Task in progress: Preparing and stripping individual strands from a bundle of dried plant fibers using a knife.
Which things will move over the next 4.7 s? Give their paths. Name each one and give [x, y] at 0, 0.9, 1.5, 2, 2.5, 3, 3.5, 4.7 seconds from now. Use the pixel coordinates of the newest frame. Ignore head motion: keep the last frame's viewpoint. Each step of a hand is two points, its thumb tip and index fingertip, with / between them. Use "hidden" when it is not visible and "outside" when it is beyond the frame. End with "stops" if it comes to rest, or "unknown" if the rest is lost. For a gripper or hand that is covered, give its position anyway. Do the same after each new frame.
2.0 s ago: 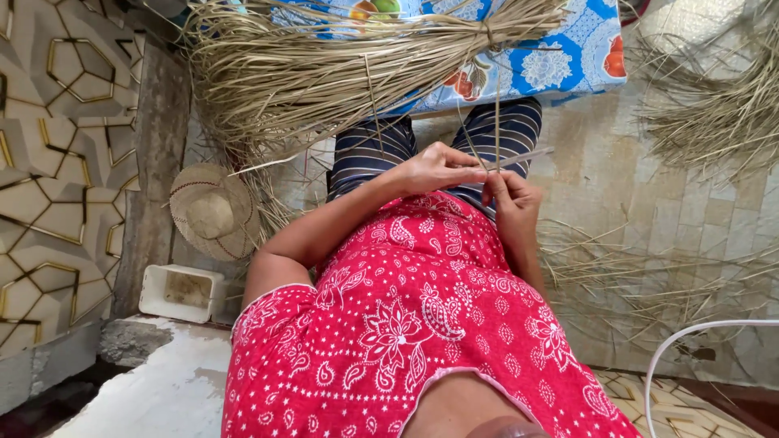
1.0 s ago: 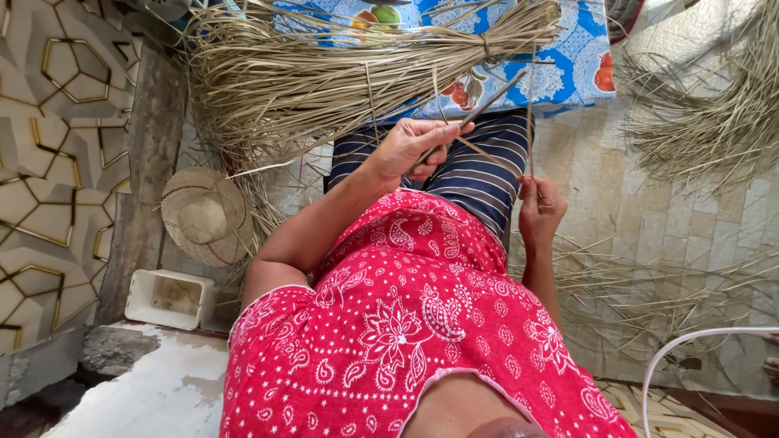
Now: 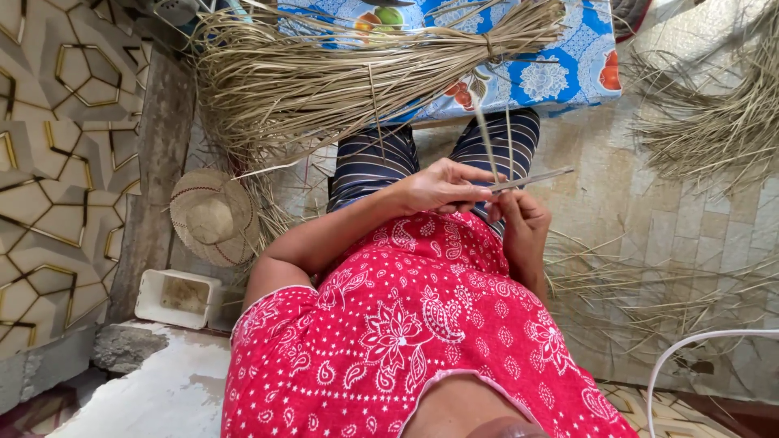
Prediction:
dark-handled knife: [511, 185] [460, 116] [441, 104] [491, 142] [476, 135] [482, 140] [273, 39] [352, 73]
single dried fiber strand: [487, 144] [505, 168] [642, 238] [471, 135] [486, 137] [462, 123] [427, 112] [445, 122]
left hand: [486, 193]/[501, 178] [455, 122]/[456, 114] [431, 121]/[437, 118] [488, 169]/[486, 177] [481, 174]/[484, 172] [486, 173]/[479, 178] [305, 27]/[314, 39] [379, 82]/[388, 85]
right hand: [505, 190]/[492, 200] [556, 211]/[545, 215] outside/[768, 314] [478, 185]/[472, 199] [486, 179]/[477, 193] [476, 183]/[468, 199] [543, 193]/[536, 194] [538, 183]/[534, 179]

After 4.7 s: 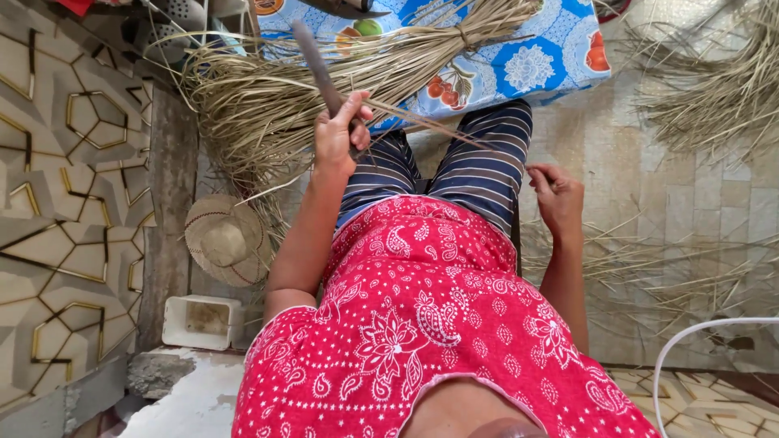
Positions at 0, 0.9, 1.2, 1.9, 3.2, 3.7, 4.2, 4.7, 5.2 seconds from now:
dark-handled knife: [326, 88] [242, 84] [374, 54] [458, 158] [426, 148] [427, 152] [420, 147] [338, 81] [361, 77]
single dried fiber strand: [426, 122] [371, 123] [445, 51] hidden hidden hidden hidden hidden hidden
left hand: [354, 92]/[364, 94] [265, 79]/[276, 76] [386, 42]/[397, 62] [449, 183]/[461, 181] [428, 174]/[444, 175] [429, 178]/[445, 176] [426, 176]/[439, 167] [360, 103]/[365, 94] [363, 102]/[365, 104]
right hand: [531, 171]/[526, 167] [522, 184]/[521, 181] [616, 188]/[615, 186] [593, 312]/[586, 317] outside/[557, 426] [603, 403]/[539, 395] [464, 107]/[458, 94] [421, 101]/[420, 72] [421, 101]/[425, 71]

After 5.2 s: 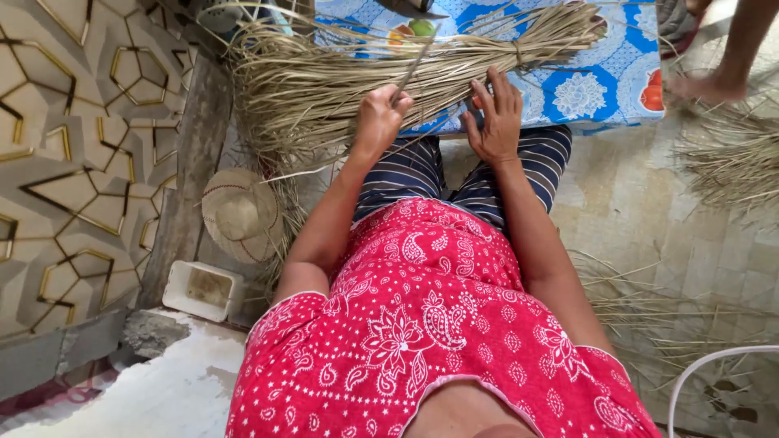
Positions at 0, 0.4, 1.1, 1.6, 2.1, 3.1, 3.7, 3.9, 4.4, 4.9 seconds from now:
dark-handled knife: [408, 75] [395, 97] [279, 98] [314, 101] [328, 105] [321, 124] [448, 171] [450, 174] [443, 175] [442, 173]
single dried fiber strand: hidden hidden [329, 94] [343, 100] [364, 105] [383, 42] [340, 103] [339, 113] [346, 122] [369, 88]
left hand: [406, 101]/[407, 103] [389, 127]/[386, 129] [308, 118]/[307, 114] [328, 129]/[329, 130] [340, 133]/[340, 133] [337, 126]/[314, 99] [447, 179]/[447, 176] [443, 178]/[443, 175] [444, 177]/[440, 180] [452, 181]/[446, 179]
right hand: [463, 108]/[472, 78] [466, 105]/[475, 75] [478, 103]/[488, 73] [461, 65]/[463, 56] [465, 82]/[465, 82] [457, 97]/[454, 86] [457, 183]/[449, 180] [449, 187]/[445, 188] [454, 177]/[445, 181] [467, 167]/[457, 169]

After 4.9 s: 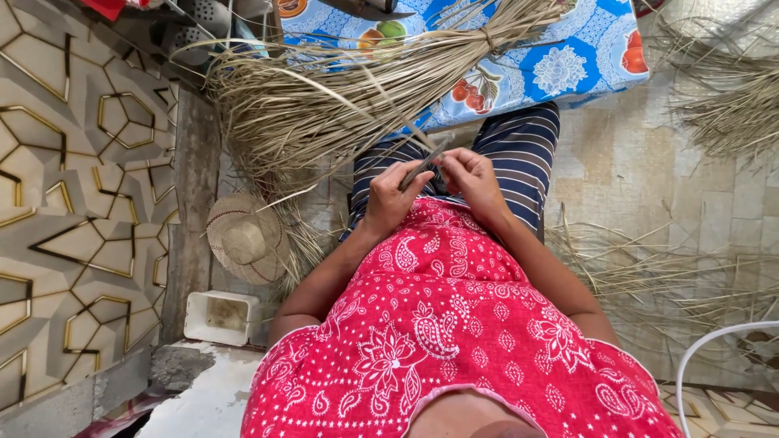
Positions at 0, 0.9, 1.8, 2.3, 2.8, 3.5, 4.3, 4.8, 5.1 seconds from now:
dark-handled knife: [420, 167] [412, 139] [448, 131] [471, 125] [501, 152] [446, 90] [481, 135] [503, 165] [505, 158]
single dried fiber strand: [335, 94] [352, 101] [448, 81] [488, 94] [464, 116] [450, 122] [457, 99] [466, 107] [462, 105]
left hand: [431, 173]/[426, 172] [433, 168]/[430, 166] [354, 4]/[371, 4] [457, 140]/[473, 146] [484, 170]/[490, 156] [436, 103]/[440, 99] [393, 110]/[396, 117] [481, 178]/[494, 163] [483, 176]/[492, 162]
right hand: [445, 157]/[436, 160] [431, 183]/[426, 189] [493, 185]/[485, 193] [512, 154]/[500, 164] [497, 159]/[487, 178] [495, 185]/[485, 199] [548, 165]/[527, 179] [498, 170]/[490, 200] [499, 166]/[493, 198]

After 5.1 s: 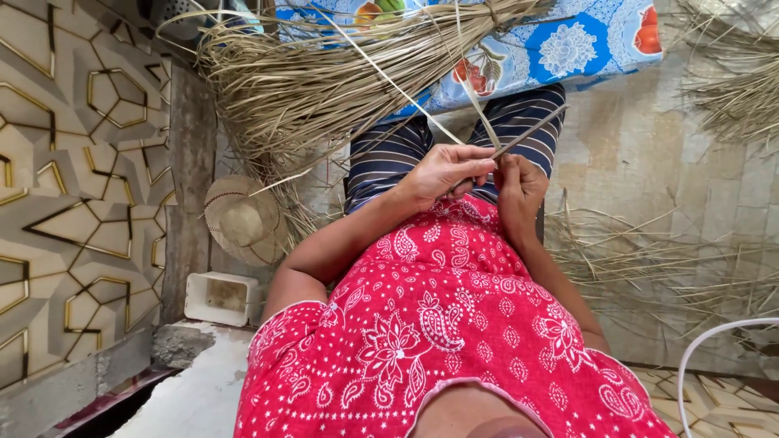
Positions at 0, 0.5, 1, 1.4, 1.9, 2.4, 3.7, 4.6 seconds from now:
dark-handled knife: [511, 145] [495, 141] [495, 144] [487, 135] [503, 133] [505, 153] hidden [515, 154]
single dried fiber strand: [469, 88] [464, 85] [481, 85] [474, 83] [482, 79] [516, 84] [441, 96] [475, 101]
left hand: [487, 163]/[497, 149] [483, 156]/[489, 137] [477, 153]/[490, 144] [474, 130]/[486, 145] [482, 156]/[488, 134] [488, 169]/[498, 141] outside [486, 173]/[499, 129]
right hand: [505, 153]/[497, 186] [495, 151]/[499, 149] [501, 153]/[498, 151] [505, 151]/[492, 143] [504, 147]/[498, 154] [495, 148]/[493, 169] [552, 213]/[543, 220] [514, 164]/[505, 169]

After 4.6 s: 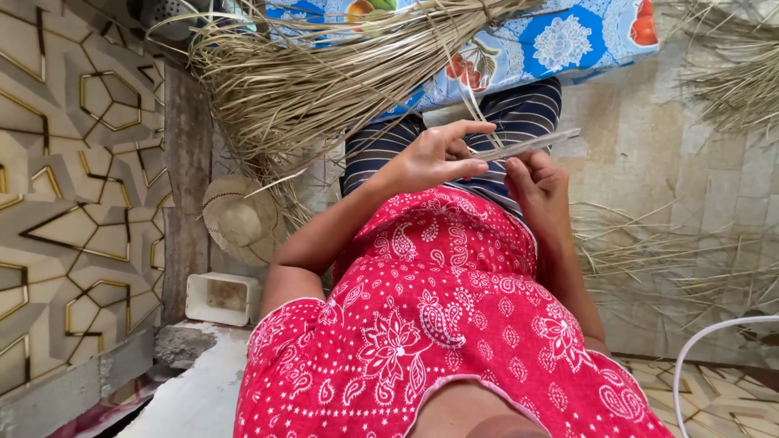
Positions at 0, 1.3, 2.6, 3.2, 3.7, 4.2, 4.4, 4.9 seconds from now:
dark-handled knife: [511, 150] [495, 124] [505, 155] [504, 151] [503, 154] [500, 151] [485, 115] [484, 128]
single dried fiber strand: [470, 97] [454, 89] [461, 71] [458, 80] [477, 76] [435, 85] [443, 82] [417, 103]
left hand: [482, 169]/[494, 125] [474, 147]/[474, 129] [488, 179]/[492, 153] [483, 173]/[489, 136] [485, 174]/[492, 139] [479, 172]/[480, 150] [469, 135]/[469, 117] outside
right hand: [510, 160]/[501, 165] [485, 164]/[478, 169] [510, 162]/[503, 172] [501, 169]/[501, 160] [504, 161]/[505, 150] [493, 173]/[485, 174] [495, 183]/[485, 182] [524, 226]/[511, 221]

